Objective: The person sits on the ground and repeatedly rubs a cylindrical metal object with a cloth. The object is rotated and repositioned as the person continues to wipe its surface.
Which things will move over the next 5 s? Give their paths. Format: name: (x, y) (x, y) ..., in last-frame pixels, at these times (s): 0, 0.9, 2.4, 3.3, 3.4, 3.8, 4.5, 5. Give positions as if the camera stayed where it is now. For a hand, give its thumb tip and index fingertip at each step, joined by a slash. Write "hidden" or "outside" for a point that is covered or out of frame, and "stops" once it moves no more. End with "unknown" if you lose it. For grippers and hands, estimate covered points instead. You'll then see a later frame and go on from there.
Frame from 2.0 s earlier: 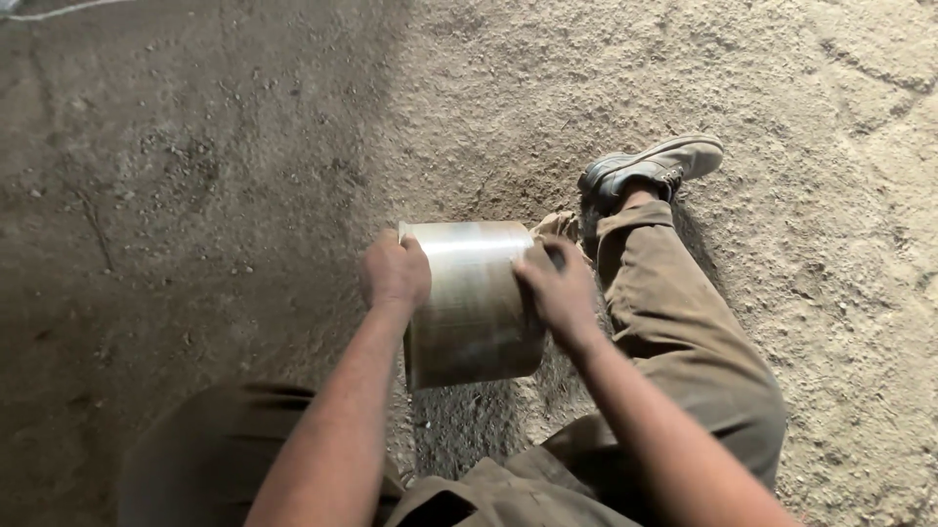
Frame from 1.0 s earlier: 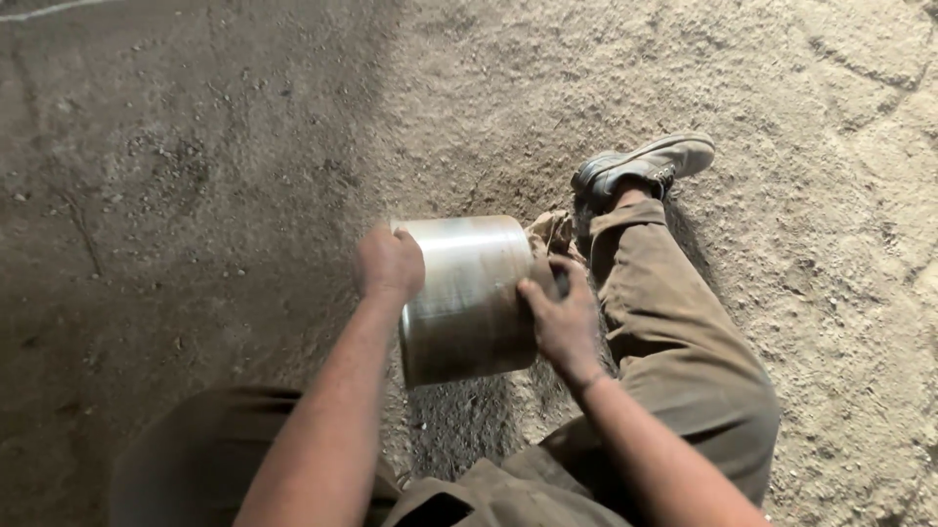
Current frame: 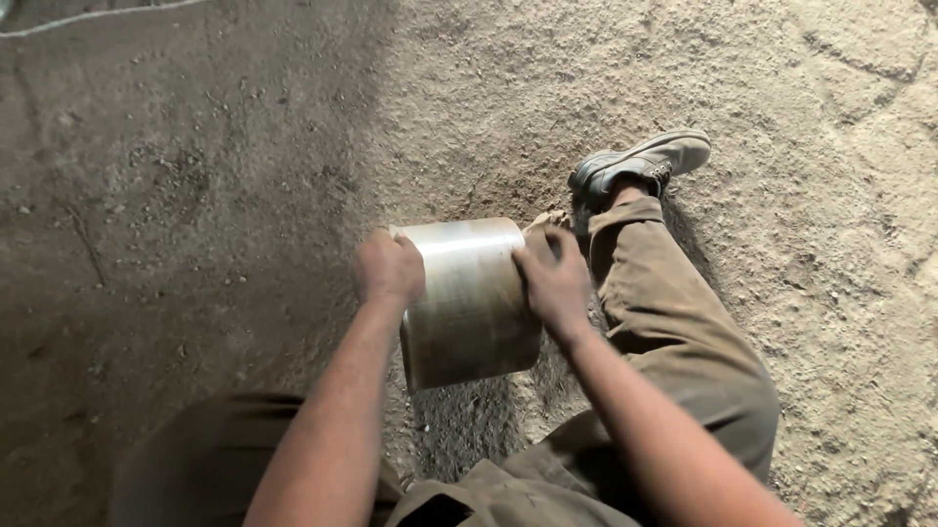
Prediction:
small brown abrasive cloth: (539, 246) (536, 275) (534, 290) (548, 293) (538, 270) (546, 286) (536, 231) (537, 232)
right hand: (520, 247)/(549, 227) (520, 287)/(542, 262) (513, 300)/(541, 270) (523, 294)/(550, 266) (520, 278)/(546, 255) (526, 295)/(554, 270) (517, 232)/(546, 213) (517, 236)/(546, 217)

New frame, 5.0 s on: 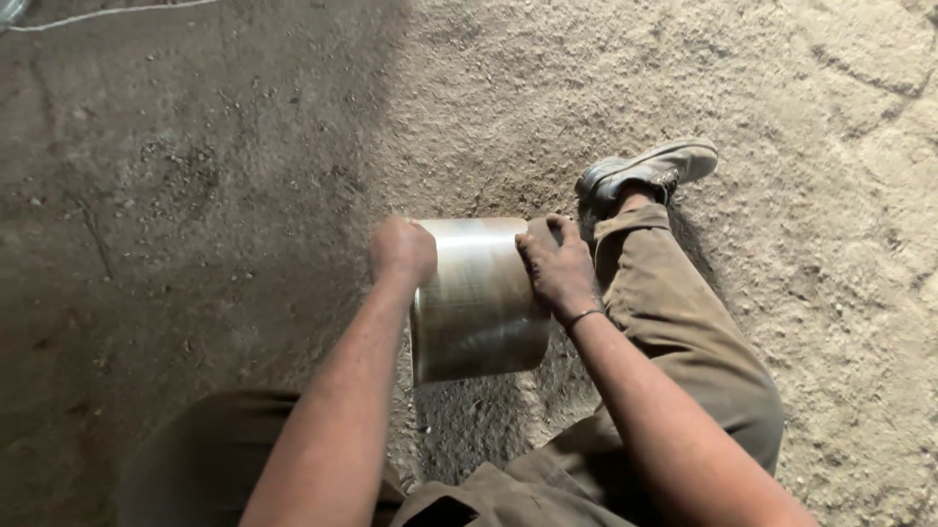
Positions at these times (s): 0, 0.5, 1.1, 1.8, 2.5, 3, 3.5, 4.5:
small brown abrasive cloth: (541, 233) (538, 230) (544, 264) (542, 269) (522, 229) (522, 230) (530, 240) (538, 242)
right hand: (521, 237)/(550, 218) (516, 235)/(547, 214) (524, 271)/(555, 246) (522, 278)/(550, 258) (504, 231)/(533, 206) (504, 234)/(534, 210) (511, 251)/(541, 228) (517, 246)/(551, 224)

